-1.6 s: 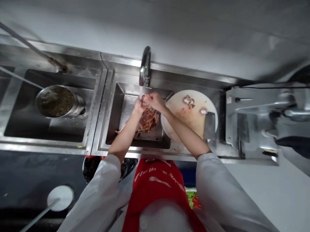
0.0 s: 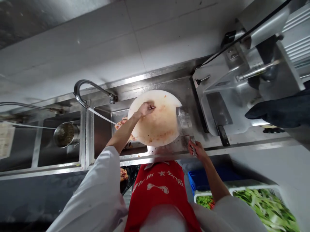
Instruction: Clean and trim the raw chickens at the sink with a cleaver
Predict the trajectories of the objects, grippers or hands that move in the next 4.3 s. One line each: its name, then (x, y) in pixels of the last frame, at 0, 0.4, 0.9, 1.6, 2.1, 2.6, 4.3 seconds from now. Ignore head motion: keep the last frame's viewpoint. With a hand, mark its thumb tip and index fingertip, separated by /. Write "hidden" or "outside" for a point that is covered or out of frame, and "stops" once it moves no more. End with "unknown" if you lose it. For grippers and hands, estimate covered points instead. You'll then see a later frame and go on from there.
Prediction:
steel cleaver: (185, 124) (187, 117) (141, 123) (124, 140) (149, 135) (172, 119) (110, 120)
bunch of chicken trimmings: (151, 106) (140, 106) (97, 132) (86, 143) (87, 141) (80, 150) (87, 151)
left hand: (152, 109)/(152, 107) (144, 104)/(139, 107) (96, 128)/(94, 131) (80, 143)/(80, 143) (80, 142)/(80, 141) (73, 151)/(70, 152) (74, 153)/(74, 156)
right hand: (189, 142)/(190, 146) (191, 128)/(192, 134) (151, 132)/(154, 134) (134, 149)/(139, 149) (150, 150)/(154, 156) (170, 129)/(172, 136) (111, 127)/(117, 130)

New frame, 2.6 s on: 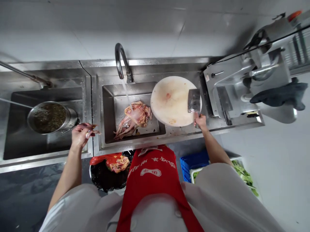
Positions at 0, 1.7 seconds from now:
steel cleaver: (194, 102) (132, 98)
bunch of chicken trimmings: (90, 131) (99, 133)
left hand: (94, 127)/(88, 130) (101, 129)/(97, 133)
right hand: (195, 110)/(195, 117) (137, 105)/(139, 109)

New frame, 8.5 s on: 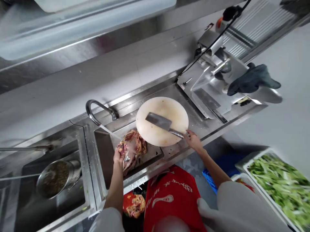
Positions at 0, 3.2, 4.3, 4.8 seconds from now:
steel cleaver: (161, 122) (161, 122) (173, 107) (146, 130)
round white cutting board: (162, 121) (149, 120) hidden (139, 120)
left hand: (122, 146)/(120, 146) (109, 133)/(115, 131) unknown
right hand: (183, 135)/(184, 131) (166, 120)/(169, 118) (168, 112)/(173, 114) (149, 132)/(153, 133)

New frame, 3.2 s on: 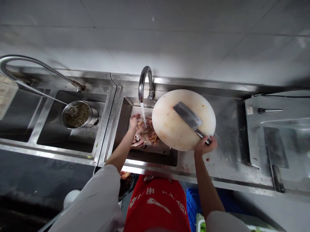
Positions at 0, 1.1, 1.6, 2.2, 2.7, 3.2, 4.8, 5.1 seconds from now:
steel cleaver: (189, 117) (215, 120) (169, 123) (161, 130) (187, 106) (175, 113) hidden (164, 137)
right hand: (208, 136)/(211, 135) (216, 129)/(219, 134) (180, 136)/(183, 138) (173, 142)/(176, 143) (190, 119)/(191, 122) (186, 122)/(189, 125) unknown

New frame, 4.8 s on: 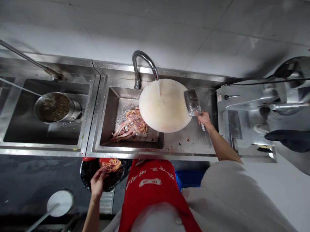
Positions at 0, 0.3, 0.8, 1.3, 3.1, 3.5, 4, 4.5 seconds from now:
steel cleaver: hidden (152, 125) (184, 119) (181, 104) stops
dark gray cloth: (290, 139) (290, 139) (290, 139) (290, 139) hidden (207, 142) (131, 132) (130, 134)
left hand: (106, 167)/(106, 165) (108, 161)/(108, 158) (105, 155)/(105, 153) (130, 101)/(131, 99) (135, 141)/(134, 140) (133, 157)/(130, 154) (129, 145)/(126, 136) (124, 135)/(122, 131)

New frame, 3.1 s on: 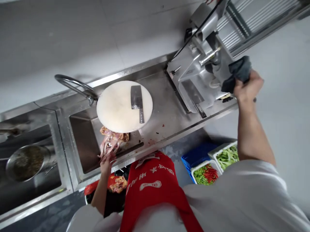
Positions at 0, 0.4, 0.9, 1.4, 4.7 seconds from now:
dark gray cloth: hidden (168, 121) (106, 148) (99, 151) hidden
left hand: (112, 153)/(113, 153) (116, 168)/(115, 167) (108, 160)/(103, 153) (97, 153)/(95, 150) unknown

